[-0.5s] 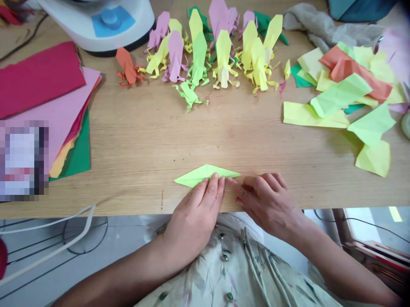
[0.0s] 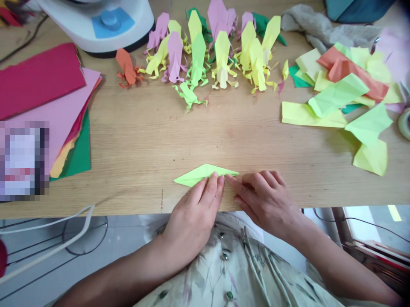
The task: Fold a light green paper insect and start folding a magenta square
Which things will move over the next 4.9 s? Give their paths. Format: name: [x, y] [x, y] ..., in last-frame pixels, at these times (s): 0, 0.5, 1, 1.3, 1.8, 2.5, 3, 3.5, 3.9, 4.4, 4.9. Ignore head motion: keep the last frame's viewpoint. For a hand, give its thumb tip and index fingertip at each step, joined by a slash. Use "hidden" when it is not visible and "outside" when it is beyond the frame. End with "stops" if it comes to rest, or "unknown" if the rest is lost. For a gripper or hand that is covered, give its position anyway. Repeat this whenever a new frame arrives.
light green folded paper: [206, 174] [206, 174] [204, 173] [205, 172] [206, 173] [207, 173] [206, 171] [207, 173] [208, 174] [209, 173] [195, 162]
left hand: [208, 204]/[222, 178] [207, 203]/[220, 179] [230, 212]/[228, 176] [229, 212]/[221, 177] [226, 213]/[221, 178] [228, 214]/[226, 177] [224, 211]/[219, 178] [218, 211]/[213, 181] [217, 218]/[213, 181] [214, 211]/[212, 178] [192, 160]/[194, 159]
right hand: [237, 196]/[229, 179] [240, 196]/[234, 178] [242, 195]/[236, 177] [242, 196]/[238, 176] [229, 203]/[226, 180] [236, 198]/[230, 179] [238, 198]/[236, 177] [239, 197]/[236, 176] [245, 193]/[240, 178] [230, 174]/[227, 174] [222, 147]/[213, 127]

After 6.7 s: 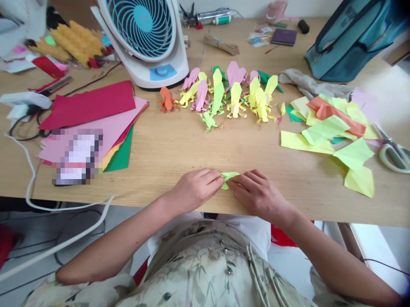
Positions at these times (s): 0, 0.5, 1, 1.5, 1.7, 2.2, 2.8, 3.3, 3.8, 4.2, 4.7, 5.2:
light green folded paper: [227, 178] [224, 176] [219, 176] [222, 176] [222, 175] [218, 175] stops
left hand: [220, 186]/[224, 184] [218, 185]/[217, 185] [206, 187]/[212, 186] [219, 185]/[217, 186] [216, 183]/[217, 184] [209, 182]/[210, 182] [205, 178]/[206, 181] [204, 176]/[204, 182] [203, 176]/[203, 180] [204, 176]/[202, 181] [201, 177]/[199, 178] [206, 178]/[200, 175]
right hand: [235, 190]/[228, 189] [231, 188]/[225, 187] [231, 189]/[228, 191] [230, 187]/[225, 187] [230, 185]/[227, 187] [229, 181]/[227, 186] [229, 178]/[225, 182] [228, 178]/[226, 181] [226, 176]/[226, 181] stops

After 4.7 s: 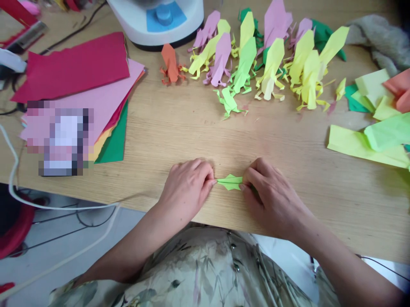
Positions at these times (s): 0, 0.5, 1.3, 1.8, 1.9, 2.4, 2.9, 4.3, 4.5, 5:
light green folded paper: [231, 182] [232, 182] [235, 183] [241, 181] [242, 181] [240, 181] [242, 182] [245, 189] stops
left hand: [211, 180]/[209, 182] [219, 183]/[212, 179] [228, 176]/[230, 171] [234, 182]/[231, 176] [234, 182]/[231, 176] [234, 182]/[232, 176] [234, 182]/[237, 178] [248, 232]/[243, 182] [248, 229]/[244, 182] [236, 208]/[250, 177]
right hand: [244, 183]/[248, 193] [244, 184]/[248, 194] [245, 184]/[245, 191] [254, 190]/[253, 196] [257, 191]/[254, 197] [251, 186]/[249, 192] [252, 186]/[253, 186] [246, 212]/[245, 179] [249, 206]/[244, 178] [248, 189]/[243, 179]

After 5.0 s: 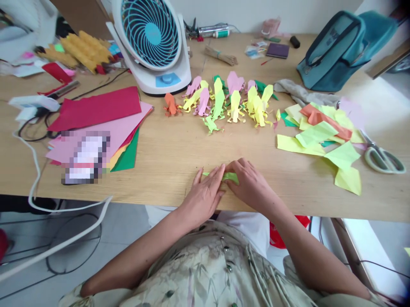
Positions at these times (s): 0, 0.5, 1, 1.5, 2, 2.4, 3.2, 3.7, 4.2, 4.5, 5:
light green folded paper: [227, 177] [225, 162] [225, 167] [225, 170] [225, 171] [226, 171] [229, 168] [228, 165] [227, 162] [227, 159] [226, 157]
left hand: [222, 192]/[227, 165] [227, 166]/[220, 170] [228, 163]/[213, 169] [229, 160]/[215, 167] [230, 152]/[219, 161] [228, 147]/[219, 158] [235, 165]/[221, 166] [236, 165]/[225, 165] [235, 160]/[224, 162] [234, 160]/[222, 164] [233, 157]/[223, 159]
right hand: [230, 180]/[226, 173] [224, 172]/[229, 174] [223, 167]/[229, 173] [218, 171]/[228, 176] [220, 170]/[229, 177] [221, 170]/[230, 176] [225, 168]/[232, 173] [225, 167]/[230, 172] [222, 169]/[229, 174] stops

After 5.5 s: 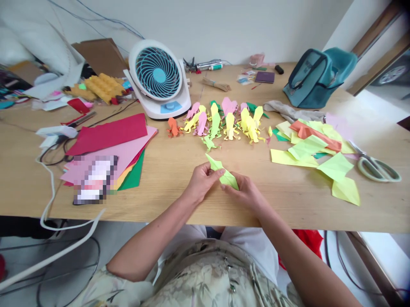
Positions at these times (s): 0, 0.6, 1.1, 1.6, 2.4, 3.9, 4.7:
light green folded paper: [223, 173] [213, 181] [217, 186] [219, 185] [231, 192] [227, 195] [229, 197]
left hand: [228, 170]/[220, 173] [218, 176]/[211, 178] [219, 178]/[213, 187] [214, 172]/[210, 184] [226, 213]/[230, 198] [222, 219]/[229, 200] [222, 214]/[232, 196]
right hand: [221, 186]/[224, 187] [215, 180]/[219, 185] [215, 183]/[219, 185] [221, 185]/[224, 189] [251, 193]/[242, 191] [247, 206]/[242, 207] [250, 224]/[240, 204]

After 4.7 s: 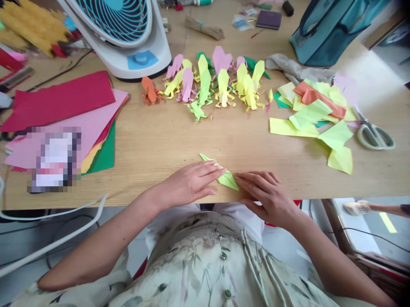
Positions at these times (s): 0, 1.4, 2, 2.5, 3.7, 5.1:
light green folded paper: [222, 174] [220, 185] [219, 179] [219, 181] [219, 176] [220, 175]
left hand: [214, 192]/[225, 173] [211, 209]/[225, 181] [215, 196]/[227, 181] [218, 192]/[227, 183] [218, 190]/[229, 178] [219, 191]/[228, 178]
right hand: [243, 200]/[234, 181] [232, 206]/[225, 196] [232, 209]/[223, 203] [228, 205]/[223, 206] [228, 194]/[227, 198] [234, 206]/[222, 200]

